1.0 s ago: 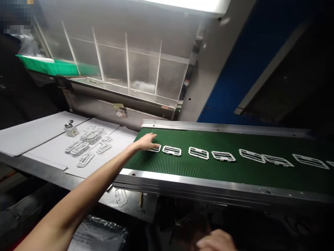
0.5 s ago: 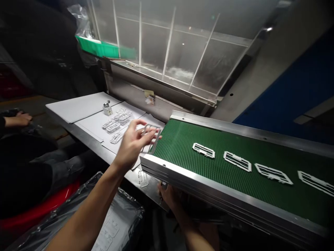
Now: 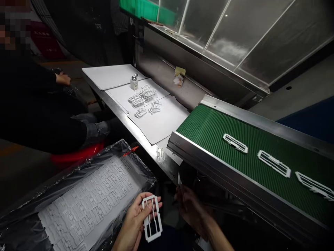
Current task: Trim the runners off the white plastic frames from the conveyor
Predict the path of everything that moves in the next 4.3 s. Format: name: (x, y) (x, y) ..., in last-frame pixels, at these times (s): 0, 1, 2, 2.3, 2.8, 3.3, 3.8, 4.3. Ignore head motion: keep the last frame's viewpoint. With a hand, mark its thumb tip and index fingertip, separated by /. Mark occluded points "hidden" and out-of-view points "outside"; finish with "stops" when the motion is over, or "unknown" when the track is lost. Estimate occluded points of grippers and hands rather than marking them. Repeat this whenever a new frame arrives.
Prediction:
white plastic frame: (152, 218) (191, 246) outside outside outside outside outside outside
cutters with beige handles: (180, 183) (198, 229) (193, 244) (192, 247) outside outside (204, 250) (214, 250)
left hand: (154, 199)/(152, 195) (184, 237)/(192, 244) (188, 244)/(189, 249) (188, 243)/(186, 250) (189, 242)/(184, 250) (191, 245)/outside (188, 237)/(187, 244) (181, 226)/(195, 234)
right hand: (179, 194)/(175, 199) (189, 238)/(190, 232) outside/(184, 246) outside/(182, 250) outside/(205, 246) outside outside outside/(212, 243)

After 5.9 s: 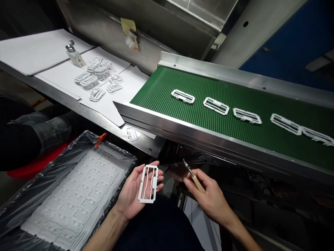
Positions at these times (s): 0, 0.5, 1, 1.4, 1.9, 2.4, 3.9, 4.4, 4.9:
white plastic frame: (148, 184) (141, 179) (131, 173) (132, 187) (159, 179) (166, 187) (152, 202) (153, 196) (150, 215)
white plastic frame: (183, 96) (183, 96) (178, 87) (158, 190) (180, 197) (174, 222) (154, 237) (156, 229) (154, 215)
cutters with beige handles: (195, 178) (207, 90) (188, 83) (180, 175) (199, 186) (189, 204) (178, 224) (179, 213) (188, 206)
right hand: (186, 179)/(188, 183) (199, 100)/(208, 102) (183, 101)/(190, 93) (181, 195)/(175, 172) (186, 190)/(190, 189) (178, 214)/(181, 209) (192, 237)/(186, 227) (190, 218)/(194, 223) (193, 211)/(189, 204)

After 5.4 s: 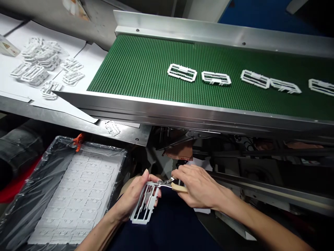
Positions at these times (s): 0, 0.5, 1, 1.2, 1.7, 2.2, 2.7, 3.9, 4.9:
white plastic frame: (141, 204) (141, 195) (142, 180) (140, 179) (144, 177) (141, 174) (150, 170) (121, 167) (126, 180)
white plastic frame: (145, 203) (145, 194) (146, 177) (145, 176) (150, 171) (168, 167) (158, 165) (132, 157) (141, 194)
cutters with beige handles: (175, 185) (175, 171) (168, 178) (170, 175) (165, 176) (179, 176) (170, 163) (150, 152) (149, 196)
left hand: (149, 170)/(160, 184) (148, 164)/(158, 174) (141, 153)/(152, 157) (139, 152)/(151, 156) (143, 151)/(152, 154) (144, 147)/(152, 155) (150, 148)/(153, 152) (129, 150)/(125, 153) (141, 176)/(142, 179)
right hand: (181, 188)/(179, 184) (175, 175)/(181, 178) (158, 184)/(162, 182) (160, 180)/(163, 181) (153, 182)/(160, 175) (175, 164)/(166, 167) (159, 168)/(162, 166) (140, 158)/(145, 158) (149, 196)/(146, 195)

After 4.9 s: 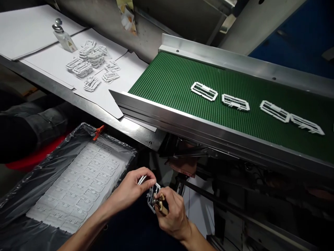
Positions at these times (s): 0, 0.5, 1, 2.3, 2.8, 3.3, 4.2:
white plastic frame: (142, 180) (146, 189) (151, 189) (157, 191) (148, 198) (153, 194) (153, 192)
white plastic frame: (153, 198) (156, 208) (160, 212) (162, 214) (159, 199) (156, 191) (157, 189)
cutters with beige handles: (160, 203) (169, 215) (182, 195) (179, 197) (190, 185) (183, 187) (186, 180)
left hand: (156, 180)/(155, 183) (159, 188)/(157, 194) (164, 193)/(161, 198) (167, 194)/(160, 200) (164, 182)/(166, 183) (160, 173)/(168, 177) (159, 172)/(166, 172)
right hand: (159, 202)/(158, 201) (165, 215)/(164, 210) (190, 200)/(185, 194) (190, 197)/(189, 196) (190, 189)/(195, 192) (184, 189)/(183, 185) (182, 181)/(189, 187)

